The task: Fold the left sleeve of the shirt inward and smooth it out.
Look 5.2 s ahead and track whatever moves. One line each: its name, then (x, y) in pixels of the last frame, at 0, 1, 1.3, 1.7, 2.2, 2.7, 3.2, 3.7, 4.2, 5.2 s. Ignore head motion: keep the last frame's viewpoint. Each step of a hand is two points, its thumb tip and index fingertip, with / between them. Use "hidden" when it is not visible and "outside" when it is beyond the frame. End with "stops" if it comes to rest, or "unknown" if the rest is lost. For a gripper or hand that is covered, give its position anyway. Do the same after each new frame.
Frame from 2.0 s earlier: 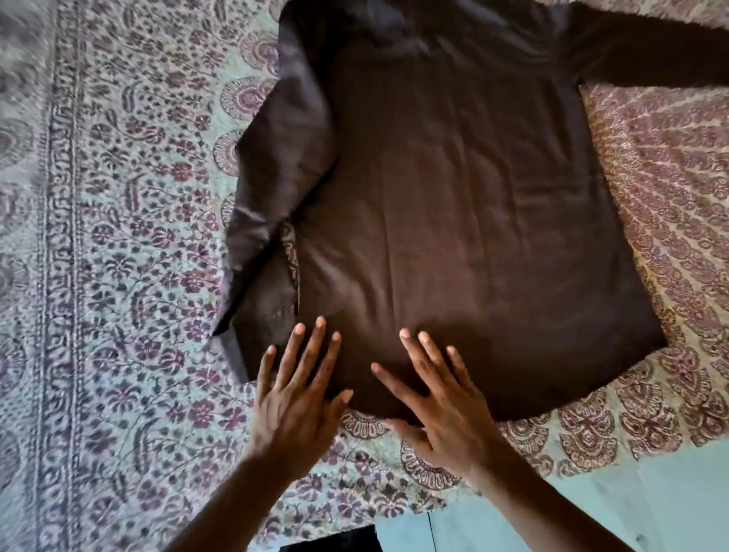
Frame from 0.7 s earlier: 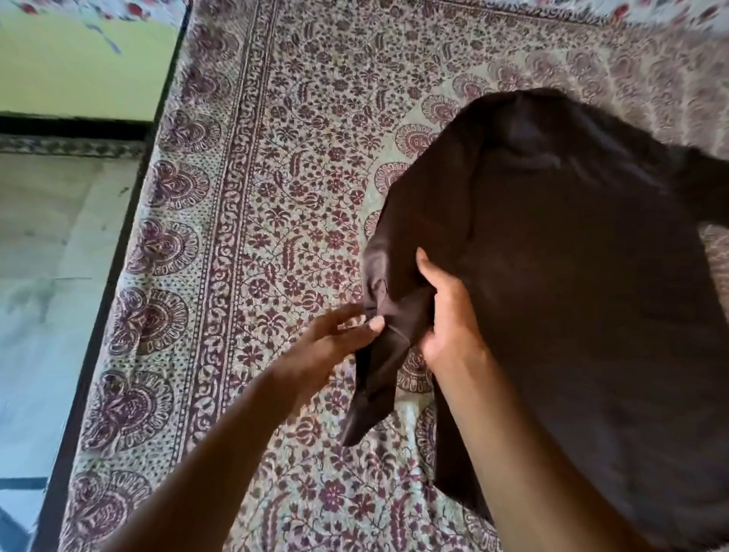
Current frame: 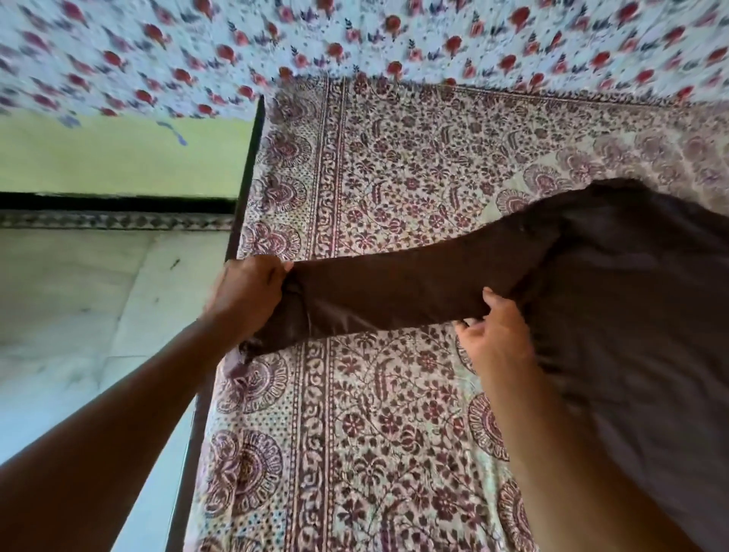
dark brown long-sleeved shirt: (638, 353) (559, 302) (595, 284) (620, 317) (594, 308) (546, 300) (531, 310) (560, 315) (632, 345) (632, 345)
left hand: (284, 261)/(274, 286) (227, 267)/(228, 254) (288, 306)/(271, 266) (297, 292)/(271, 261) (254, 296)/(221, 270) (229, 317)/(212, 290) (212, 345)/(191, 308) (240, 335)/(226, 301) (335, 326)/(318, 291) (540, 278)/(534, 243)
right hand: (476, 293)/(480, 295) (431, 286)/(472, 295) (463, 258)/(510, 246) (345, 268)/(388, 236) (374, 258)/(417, 231) (279, 286)/(323, 248) (218, 308)/(252, 261) (275, 307)/(291, 271) (423, 310)/(442, 273) (598, 284)/(587, 253)

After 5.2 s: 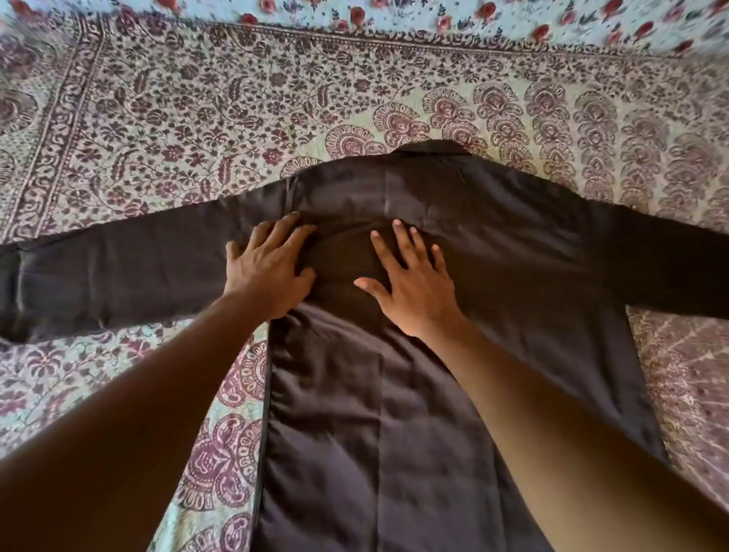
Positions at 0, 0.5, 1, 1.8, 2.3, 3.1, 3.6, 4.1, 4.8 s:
dark brown long-sleeved shirt: (450, 364) (439, 343) (429, 339) (442, 346) (455, 371) stops
left hand: (312, 270)/(311, 226) (310, 268)/(306, 226) (310, 271)/(305, 227) (309, 271)/(306, 226) (309, 270)/(305, 225) (312, 272)/(307, 225) (328, 297)/(315, 226) (328, 297)/(320, 227) (358, 367)/(342, 283)
right hand: (360, 276)/(379, 236) (391, 164)/(379, 148) (368, 153)/(363, 157) (403, 140)/(397, 131) (332, 212)/(345, 173) (424, 289)/(467, 269) (437, 302)/(472, 273) (440, 300)/(464, 269) (522, 360)/(572, 353)

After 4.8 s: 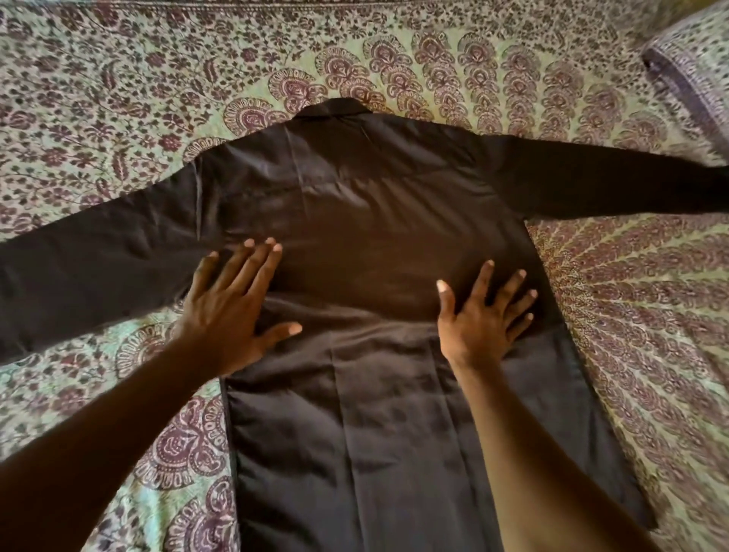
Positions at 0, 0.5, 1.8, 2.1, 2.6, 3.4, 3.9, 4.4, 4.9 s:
left hand: (301, 321)/(271, 250) (263, 392)/(229, 319) (242, 388)/(205, 323) (236, 409)/(209, 338) (209, 357)/(209, 313) (235, 340)/(218, 276) (276, 416)/(272, 360) outside/(270, 495) outside
right hand: (445, 281)/(487, 267) (328, 354)/(339, 308) (250, 340)/(240, 289) (276, 387)/(249, 332) (278, 403)/(255, 340) (304, 495)/(264, 458) (326, 516)/(298, 451) outside/(381, 519) outside/(350, 505)

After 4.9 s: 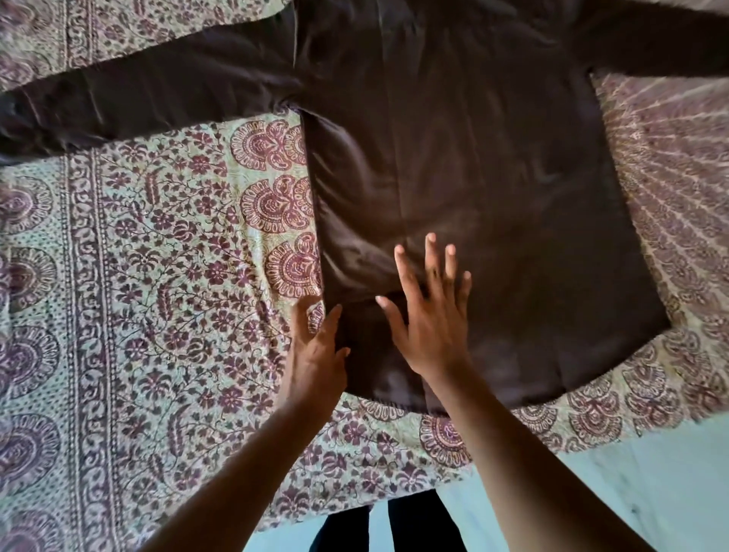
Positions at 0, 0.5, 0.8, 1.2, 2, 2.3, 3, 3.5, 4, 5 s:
left hand: (342, 350)/(339, 302) (337, 347)/(312, 241) (340, 358)/(318, 243) (339, 369)/(316, 248) (337, 368)/(316, 260) (336, 367)/(313, 259) (347, 344)/(317, 251) (350, 223)/(317, 170) (347, 231)/(319, 165) (349, 224)/(323, 164)
right hand: (383, 299)/(403, 254) (336, 303)/(348, 257) (436, 330)/(462, 296) (335, 310)/(348, 267) (363, 278)/(363, 241) (485, 273)/(520, 254) (466, 229)/(496, 204) (449, 190)/(476, 166) (342, 150)/(346, 116) (375, 115)/(383, 84)

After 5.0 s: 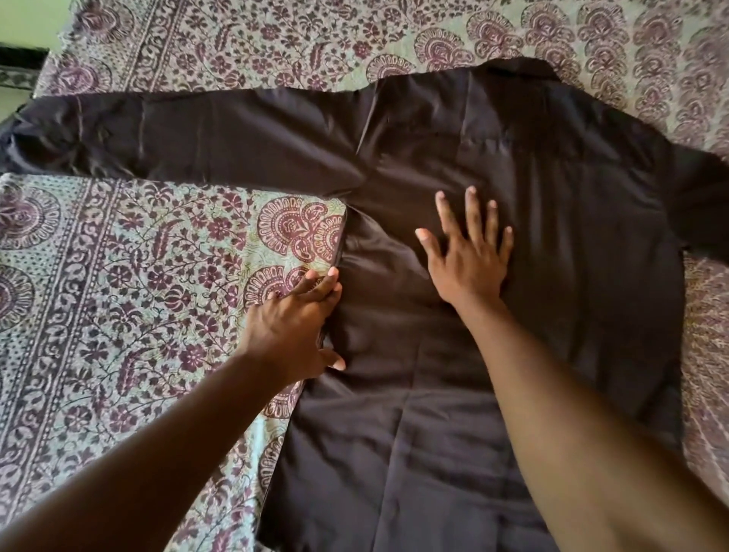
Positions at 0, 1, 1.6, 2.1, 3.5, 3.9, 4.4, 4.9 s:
left hand: (351, 356)/(347, 274) (386, 234)/(377, 182) (395, 247)/(373, 176) (432, 285)/(418, 219) (405, 462)/(402, 396) outside/(397, 496) outside/(333, 481) outside/(374, 536)
right hand: (422, 233)/(442, 198) (451, 223)/(476, 190) (496, 256)/(532, 230) (598, 332)/(637, 315) (479, 419)/(517, 377) (550, 484)/(607, 471) outside/(604, 525) outside

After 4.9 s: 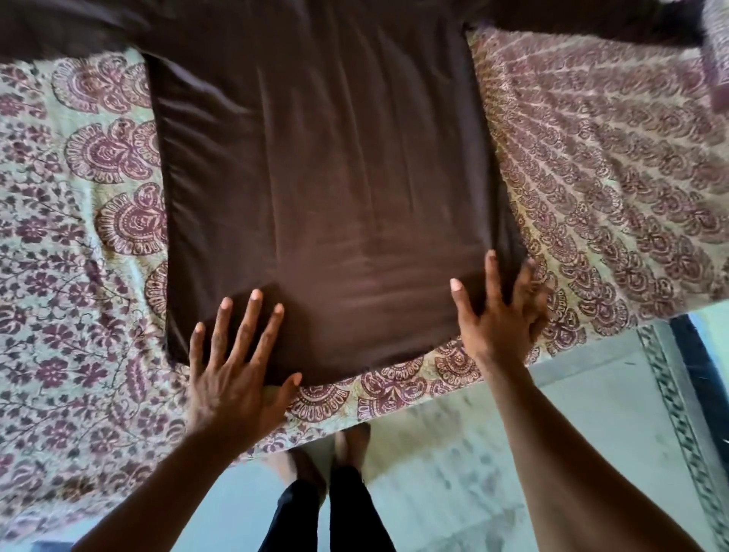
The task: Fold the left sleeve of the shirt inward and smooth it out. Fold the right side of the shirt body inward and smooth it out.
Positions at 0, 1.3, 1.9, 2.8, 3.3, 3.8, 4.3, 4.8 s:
dark brown long-sleeved shirt: (325, 137) (325, 137) (325, 137) (257, 72) (248, 49) (370, 124) (351, 158) (352, 156)
left hand: (295, 375)/(273, 311) (316, 364)/(269, 306) (196, 309)/(169, 276) outside outside (72, 16)/outside (248, 8)/outside (321, 29)/outside
right hand: (457, 286)/(492, 256) (384, 363)/(403, 309) (243, 309)/(244, 256) outside outside outside outside outside

